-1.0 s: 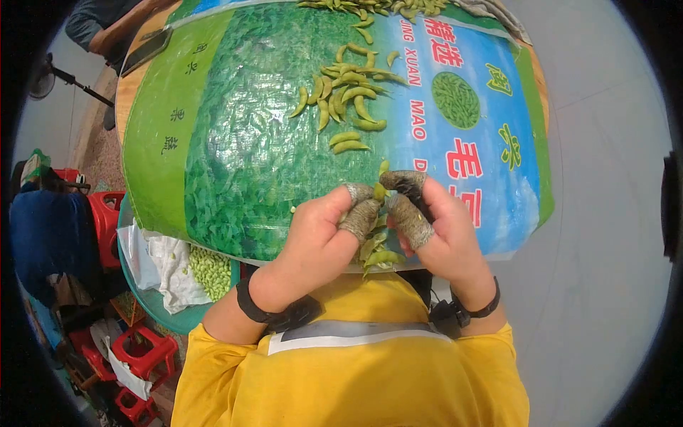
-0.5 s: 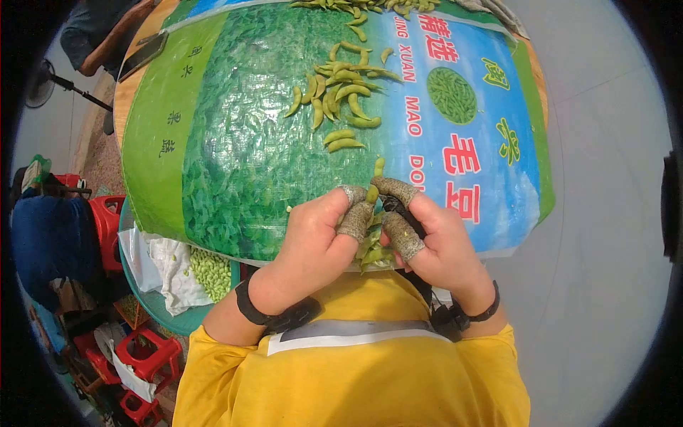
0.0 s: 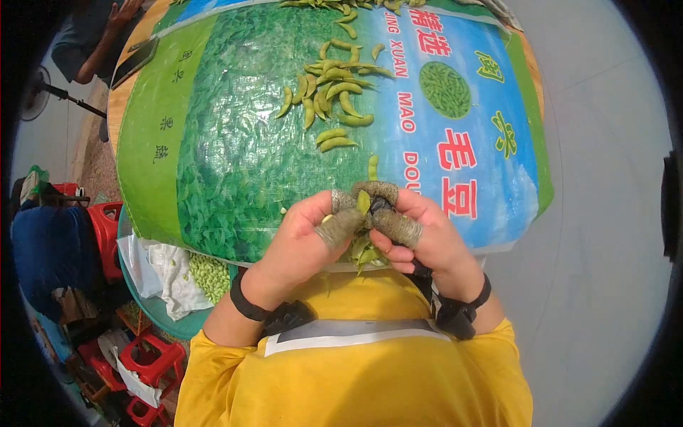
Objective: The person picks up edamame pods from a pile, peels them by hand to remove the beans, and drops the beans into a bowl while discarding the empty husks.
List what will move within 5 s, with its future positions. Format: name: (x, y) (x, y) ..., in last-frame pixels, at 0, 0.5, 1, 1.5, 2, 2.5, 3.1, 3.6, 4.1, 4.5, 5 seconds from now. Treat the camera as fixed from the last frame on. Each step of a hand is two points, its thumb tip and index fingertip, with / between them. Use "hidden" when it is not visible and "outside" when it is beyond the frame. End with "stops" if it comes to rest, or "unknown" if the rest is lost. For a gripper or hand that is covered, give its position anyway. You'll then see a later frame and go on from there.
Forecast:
green edamame pod: (364, 202) (360, 207) (361, 189) (369, 187) (384, 163) (384, 179) (401, 173) stops
green edamame pod: (356, 121) (356, 121) (356, 121) (356, 121) (356, 121) (356, 121) (356, 121) (354, 120) (358, 174) (358, 187) (361, 200)
left hand: (357, 216)/(368, 212) (345, 197)/(363, 205) (347, 204)/(354, 191) (336, 201)/(354, 190) (329, 189)/(340, 190) (291, 173)/(310, 165) (331, 191)/(348, 199) (335, 198)/(351, 197) (355, 206)/(364, 192) (346, 216)/(361, 201) (358, 222)/(366, 215)
right hand: (380, 216)/(358, 195) (380, 216)/(363, 188) (362, 220)/(363, 211) (375, 210)/(372, 207) (384, 194)/(389, 187) (402, 205)/(396, 185) (395, 203)/(401, 185) (369, 127)/(374, 109) (380, 184)/(376, 161) (384, 222)/(366, 180) (387, 215)/(357, 195)

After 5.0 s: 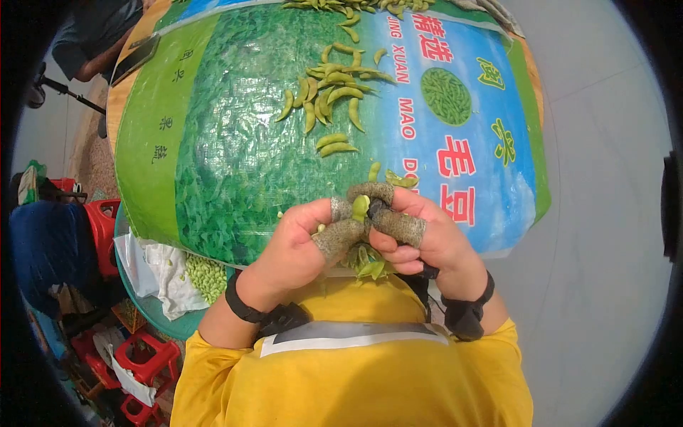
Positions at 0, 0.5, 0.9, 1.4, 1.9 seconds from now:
left hand: (358, 229)/(365, 222) (351, 211)/(362, 212) (340, 199)/(358, 179) (365, 233)/(372, 211) (354, 224)/(361, 208)
right hand: (387, 223)/(357, 203) (378, 224)/(361, 191) (385, 217)/(380, 202) (378, 212)/(380, 200) (383, 233)/(365, 195)

